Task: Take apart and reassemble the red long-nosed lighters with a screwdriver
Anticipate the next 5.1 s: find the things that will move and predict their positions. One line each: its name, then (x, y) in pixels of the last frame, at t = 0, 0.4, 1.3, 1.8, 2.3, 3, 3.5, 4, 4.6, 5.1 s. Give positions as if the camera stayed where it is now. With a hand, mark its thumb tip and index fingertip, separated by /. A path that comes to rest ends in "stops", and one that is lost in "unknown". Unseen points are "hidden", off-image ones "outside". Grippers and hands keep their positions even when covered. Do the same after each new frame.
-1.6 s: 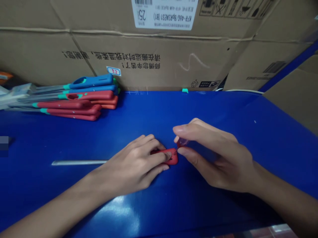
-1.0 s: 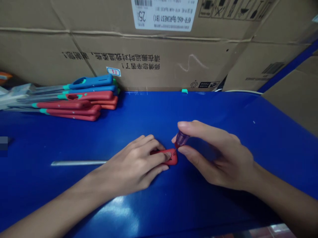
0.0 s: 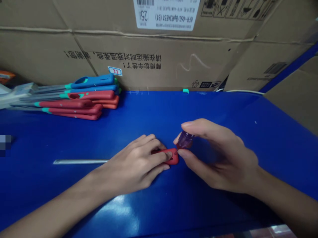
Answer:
red long-nosed lighter: (158, 155) (158, 156) (158, 156) (158, 156) (158, 155) (157, 158) (139, 154) (172, 160) (168, 159) (165, 167)
small purple-handled screwdriver: (180, 145) (181, 142) (178, 146) (180, 144) (179, 145) (203, 125) (201, 110) (205, 104) (184, 93) (173, 134)
green plastic lighter collar: (186, 91) (186, 91) (186, 91) (186, 91) (186, 91) (186, 91) (186, 91) (186, 91) (160, 72) hidden
left hand: (167, 165)/(172, 160) (167, 165)/(171, 161) (168, 164)/(169, 162) (167, 164)/(170, 162) (168, 164)/(170, 162) (167, 169)/(173, 154) (143, 164)/(141, 152) (170, 176)/(175, 155) (158, 147)/(157, 139) (156, 138)/(157, 133)
right hand: (183, 152)/(178, 130) (183, 151)/(181, 121) (185, 153)/(170, 134) (185, 151)/(171, 136) (183, 150)/(170, 140) (195, 128)/(212, 92) (195, 115)/(206, 111) (205, 105)/(201, 104) (179, 93)/(180, 94) (171, 136)/(170, 135)

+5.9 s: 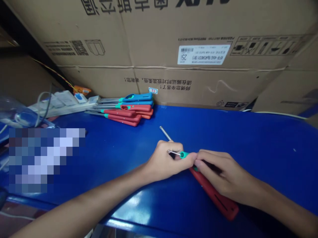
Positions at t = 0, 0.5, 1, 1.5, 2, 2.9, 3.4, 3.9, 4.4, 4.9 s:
red long-nosed lighter: (197, 173) (197, 173) (197, 173) (197, 173) (197, 173) (194, 171) (199, 154) (200, 153) (209, 141) (214, 150)
small purple-handled screwdriver: (194, 158) (193, 159) (192, 155) (197, 151) (204, 161) (206, 156) (215, 136) (218, 139) stops
green plastic lighter collar: (184, 155) (182, 151) (182, 144) (187, 146) (199, 161) (171, 132) (166, 127) (162, 122) (160, 126) (164, 133)
left hand: (194, 155)/(176, 164) (192, 149)/(175, 162) (189, 143)/(182, 158) (191, 146)/(189, 155) (201, 159)/(197, 168) (174, 136)/(173, 133) (173, 130)/(170, 125) (164, 125)/(164, 121) (161, 128)/(163, 125) (166, 137)/(168, 133)
right hand: (196, 162)/(204, 176) (194, 161)/(196, 173) (195, 159)/(190, 164) (198, 156)/(195, 159) (203, 161)/(206, 175) (198, 182)/(208, 163) (210, 138)/(212, 138) (198, 162)/(194, 148) (215, 146)/(204, 137) (217, 154)/(205, 143)

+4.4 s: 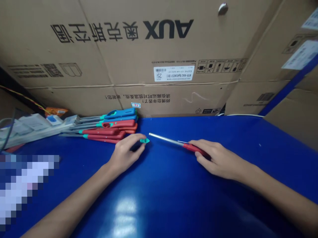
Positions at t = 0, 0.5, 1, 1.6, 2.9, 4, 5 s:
red long-nosed lighter: (193, 149) (198, 157) (196, 164) (201, 171) (200, 176) (186, 174) (183, 179)
green plastic lighter collar: (144, 141) (148, 148) (151, 160) (155, 165) (157, 167) (171, 172) (173, 177)
left hand: (145, 143)/(147, 140) (151, 151)/(153, 148) (155, 162)/(155, 158) (158, 168)/(161, 162) (160, 170)/(166, 165) (171, 175)/(174, 171) (175, 181)/(174, 172)
right hand: (197, 153)/(187, 146) (199, 161)/(189, 151) (198, 168)/(189, 161) (197, 176)/(201, 175) (199, 177)/(201, 185) (194, 177)/(186, 174) (195, 180)/(182, 177)

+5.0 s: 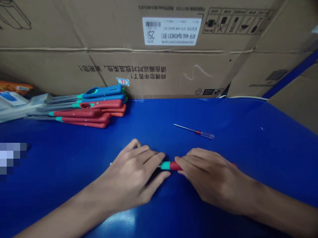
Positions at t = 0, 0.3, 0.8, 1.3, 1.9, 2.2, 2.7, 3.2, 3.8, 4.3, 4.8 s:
red long-nosed lighter: (177, 166) (176, 168) (178, 172) (176, 175) (177, 152) (178, 153) (177, 157) (171, 156) (172, 153) (172, 155) (170, 159)
green plastic lighter collar: (165, 165) (168, 168) (172, 172) (165, 162) (157, 151) (160, 150) (160, 155) hidden hidden hidden (151, 141)
left hand: (168, 170)/(167, 159) (167, 168)/(166, 170) (170, 173)/(170, 177) (171, 175)/(169, 185) (162, 156)/(161, 148) (159, 153)/(157, 148) (159, 155)/(156, 156) (158, 153)/(160, 148) (159, 155)/(163, 143) (160, 156)/(165, 154) (161, 166)/(170, 168)
right hand: (191, 169)/(177, 165) (191, 171)/(175, 167) (191, 175)/(184, 184) (188, 177)/(183, 190) (194, 154)/(188, 140) (194, 157)/(185, 150) (193, 160)/(192, 168) (185, 171)/(178, 158) (189, 167)/(186, 158) (189, 165)/(183, 157) (196, 164)/(168, 154)

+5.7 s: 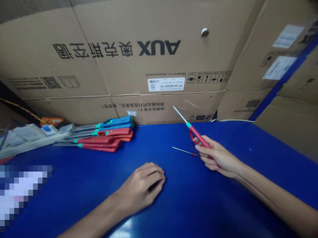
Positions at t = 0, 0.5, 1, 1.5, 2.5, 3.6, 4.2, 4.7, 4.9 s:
red long-nosed lighter: (196, 136) (198, 133) (197, 134) (196, 134) (124, 133) (107, 130) (102, 133) stops
green plastic lighter collar: (189, 125) (192, 124) (191, 125) (191, 125) (111, 131) (97, 130) (92, 133) (94, 131) (94, 131)
left hand: (164, 180)/(169, 182) (162, 180)/(167, 182) (161, 179)/(169, 178) (160, 180)/(169, 180) (156, 179)/(160, 176) (149, 168)/(151, 167) (149, 168)/(151, 168) (142, 157)/(144, 147) (140, 154)/(142, 144)
right hand: (194, 145)/(194, 141) (194, 146)/(194, 141) (194, 147)/(194, 142) (194, 148)/(194, 142) (135, 138)/(130, 132) (116, 134)/(116, 128) (108, 131)/(111, 128) (155, 143)/(156, 140) (183, 158)/(184, 153)

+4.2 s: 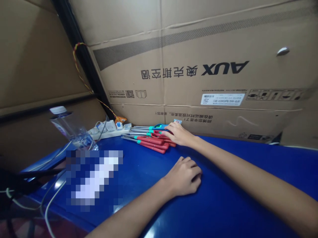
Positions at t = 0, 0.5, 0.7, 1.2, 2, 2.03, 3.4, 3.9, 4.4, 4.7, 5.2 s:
small purple-handled screwdriver: hidden hidden (245, 174) (257, 161) (258, 171) (256, 170) (255, 169) (255, 168) (251, 169) (248, 170) (247, 170)
left hand: (199, 177)/(200, 176) (192, 163)/(193, 154) (190, 160)/(191, 151) (188, 159)/(191, 158) unknown
right hand: (163, 133)/(163, 131) (210, 153)/(208, 151) (239, 178)/(238, 172) (255, 161)/(253, 162) (252, 169)/(256, 170) (252, 169)/(256, 171) (254, 166)/(254, 170) (256, 168)/(250, 171) (255, 167)/(249, 170) (255, 167)/(249, 170) (251, 171)/(247, 172)

